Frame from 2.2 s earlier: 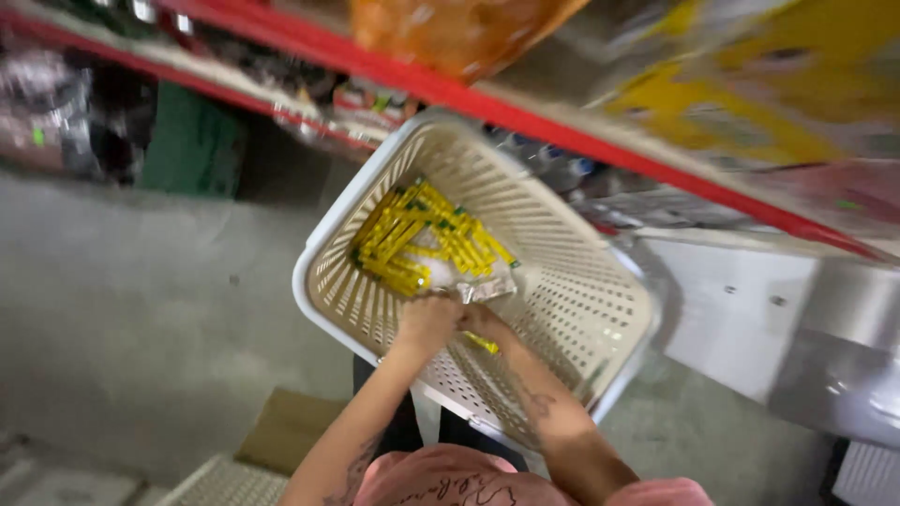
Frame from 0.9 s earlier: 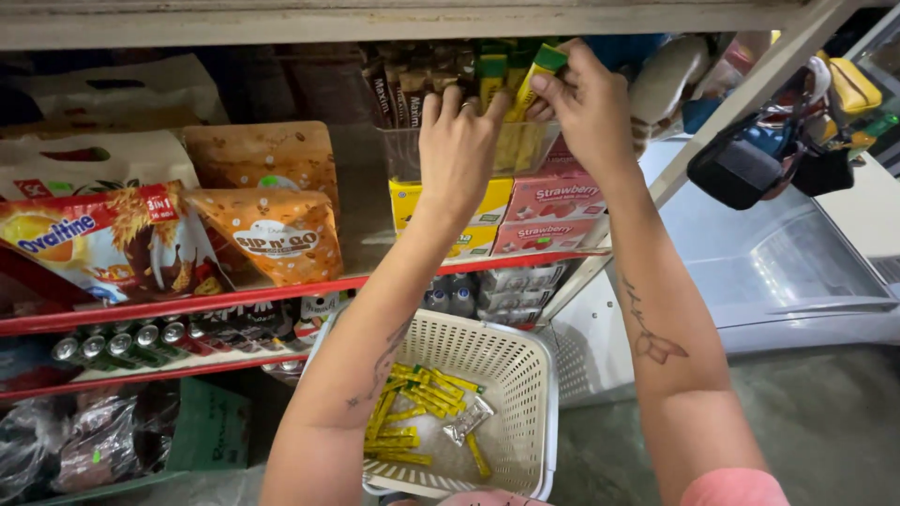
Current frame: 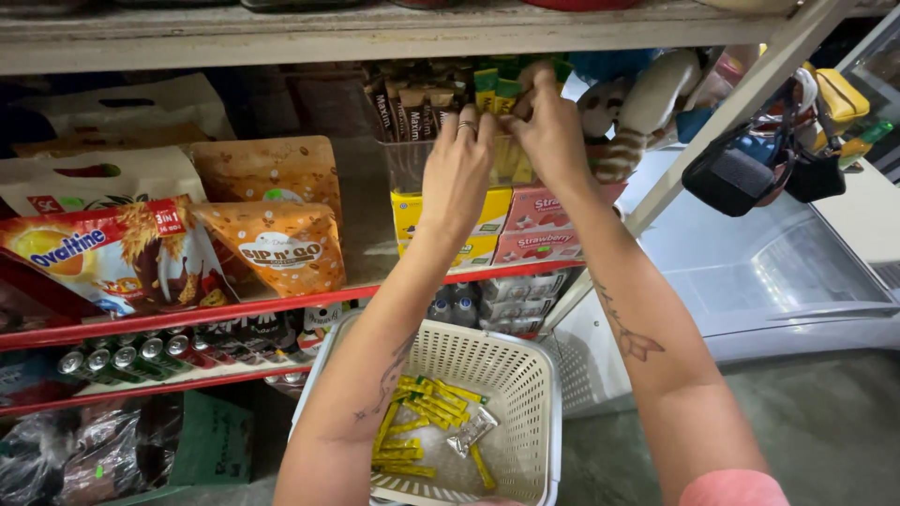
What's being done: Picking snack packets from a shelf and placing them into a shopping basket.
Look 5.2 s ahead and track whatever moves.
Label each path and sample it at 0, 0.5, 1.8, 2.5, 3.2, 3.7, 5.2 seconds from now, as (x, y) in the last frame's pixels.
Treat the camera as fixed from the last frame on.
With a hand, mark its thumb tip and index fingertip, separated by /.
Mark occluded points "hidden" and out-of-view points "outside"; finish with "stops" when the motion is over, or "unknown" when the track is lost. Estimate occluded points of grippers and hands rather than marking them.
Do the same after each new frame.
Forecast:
yellow stick packet with green tip: (482, 468) (482, 468) (482, 468) (482, 468) (482, 468) (470, 453) (554, 103)
left hand: (478, 149)/(481, 123) (486, 159)/(494, 124) (501, 154)/(499, 131) (516, 172)/(512, 136) (433, 457)/(429, 446) (401, 426)/(401, 428) (527, 121)/(533, 97)
right hand: (503, 117)/(527, 89) (523, 98)/(531, 74) (539, 153)/(542, 143) (533, 149)/(528, 126) (459, 436)/(464, 437) (465, 454)/(461, 449) (552, 127)/(558, 120)

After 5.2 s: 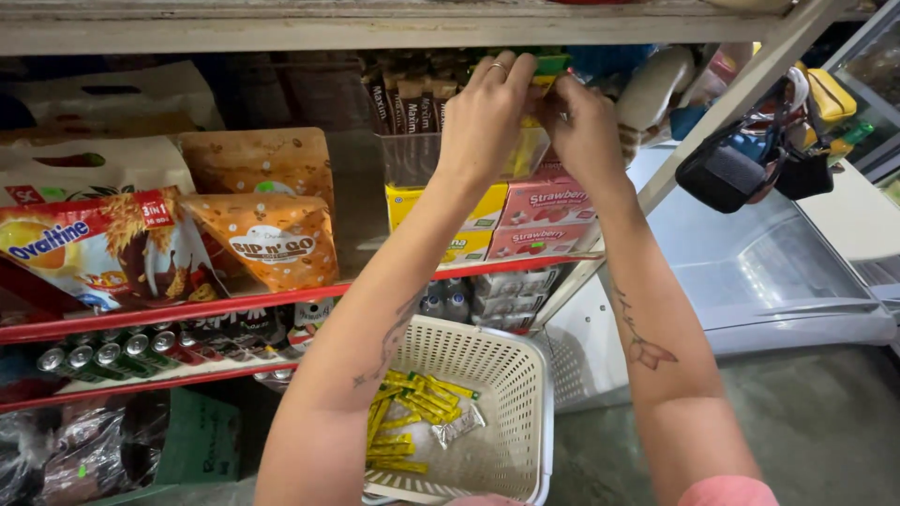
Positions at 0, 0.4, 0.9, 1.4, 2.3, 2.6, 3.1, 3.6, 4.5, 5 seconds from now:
yellow stick packet with green tip: (543, 79) (534, 102) (521, 93) (521, 93) hidden hidden hidden hidden hidden hidden
yellow stick packet with green tip: hidden hidden hidden hidden hidden hidden hidden (372, 342) (632, 120) (575, 98)
left hand: (515, 96)/(522, 69) (496, 104)/(506, 64) (509, 133)/(509, 110) (511, 142)/(509, 127) (408, 396)/(408, 399) (414, 447)/(409, 443) (393, 420)/(390, 417) (372, 336)/(365, 332) (621, 143)/(624, 114) (563, 116)/(551, 104)
right hand: (541, 105)/(547, 97) (523, 120)/(528, 111) (542, 106)/(541, 98) (545, 147)/(541, 126) (424, 344)/(411, 336) (423, 435)/(421, 436) (408, 441)/(402, 436) (402, 370)/(392, 343) (615, 137)/(624, 111) (565, 125)/(578, 105)

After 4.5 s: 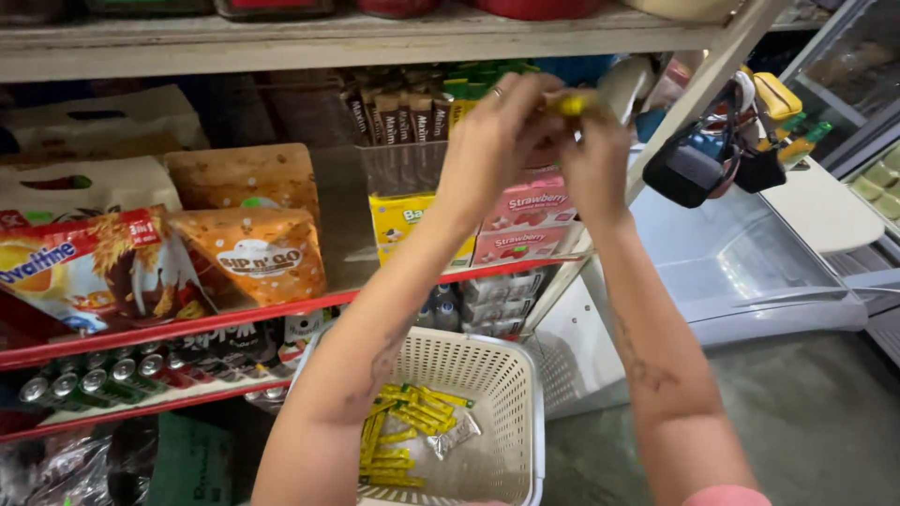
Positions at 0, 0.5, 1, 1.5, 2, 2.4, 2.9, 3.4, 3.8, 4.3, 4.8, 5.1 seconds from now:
yellow stick packet with green tip: (565, 105) (519, 94) (508, 119) (523, 99) (527, 99) (508, 96) stops
left hand: (553, 125)/(552, 97) (509, 109)/(497, 98) (502, 107)/(494, 103) (505, 111)/(500, 104) (514, 123)/(500, 122) (512, 130)/(500, 135) (493, 135)/(492, 122) (523, 134)/(512, 128) (529, 138)/(509, 134) (503, 139)/(496, 126) (493, 152)/(476, 144) (494, 161)/(479, 139)
right hand: (556, 125)/(560, 99) (515, 120)/(525, 100) (510, 113)/(523, 98) (528, 85)/(540, 64) (514, 105)/(529, 82) (519, 107)/(535, 81) (522, 102)/(541, 82) (523, 87)/(533, 72) (523, 85)/(532, 73) (520, 135)/(514, 115) (508, 167)/(515, 154) (499, 171)/(510, 150)

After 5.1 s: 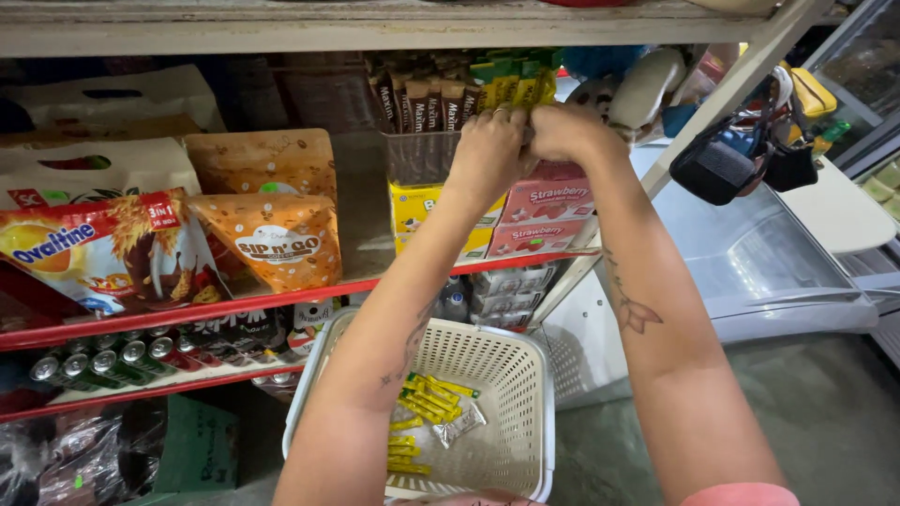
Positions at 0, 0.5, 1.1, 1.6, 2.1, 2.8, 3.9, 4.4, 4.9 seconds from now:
yellow stick packet with green tip: hidden hidden hidden hidden (386, 413) (701, 114) (576, 124) (575, 127) (586, 113)
left hand: (530, 153)/(516, 128) (491, 161)/(504, 131) (407, 453)/(404, 452) (388, 429)/(383, 421) (381, 386)/(373, 388) (654, 131)/(693, 95) (539, 94)/(538, 91) (528, 109)/(544, 66) (540, 128)/(560, 91)
right hand: (532, 163)/(543, 141) (535, 142)/(539, 124) (414, 379)/(401, 372) (372, 426)/(360, 420) (409, 443)/(389, 427) (631, 120)/(631, 100) (575, 100)/(575, 84) (581, 97)/(583, 77) (585, 94)/(598, 61)

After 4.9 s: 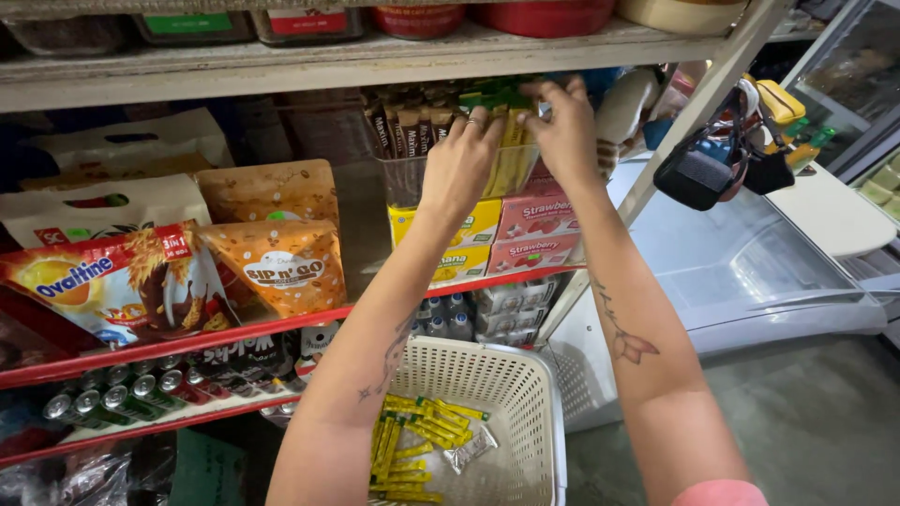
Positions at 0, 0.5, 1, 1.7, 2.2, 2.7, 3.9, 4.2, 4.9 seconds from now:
yellow stick packet with green tip: hidden hidden hidden hidden hidden (398, 391) (590, 132) (569, 150) (565, 131)
left hand: (484, 146)/(497, 115) (509, 172)/(506, 141) (505, 186)/(510, 147) outside (437, 477)/(428, 460) (371, 400)/(364, 400) (572, 147)/(574, 123) (555, 142)/(553, 132) (536, 178)/(539, 162)
right hand: (522, 117)/(529, 89) (536, 120)/(533, 93) (541, 157)/(529, 136) (420, 457)/(413, 459) (397, 448)/(407, 448) (401, 390)/(392, 399) (593, 150)/(593, 135) (572, 153)/(587, 139) (567, 155)/(574, 147)

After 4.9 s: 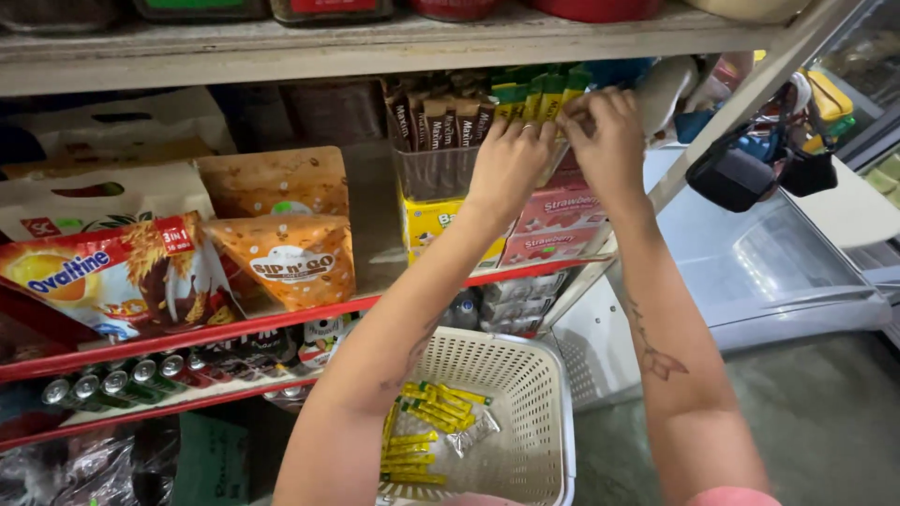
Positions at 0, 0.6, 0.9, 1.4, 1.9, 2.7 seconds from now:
yellow stick packet with green tip: (571, 96) (575, 87) (575, 87) (567, 111) (573, 99) (631, 100)
left hand: (538, 147)/(542, 129) (534, 137)/(534, 145) (527, 145)/(529, 147) (507, 127)/(521, 105) (504, 129)/(505, 119) (514, 140)/(536, 112)
right hand: (572, 123)/(580, 114) (560, 149)/(558, 138) (560, 155)/(555, 144) (566, 118)/(568, 105) (577, 84)/(584, 80) (699, 86)/(686, 74)

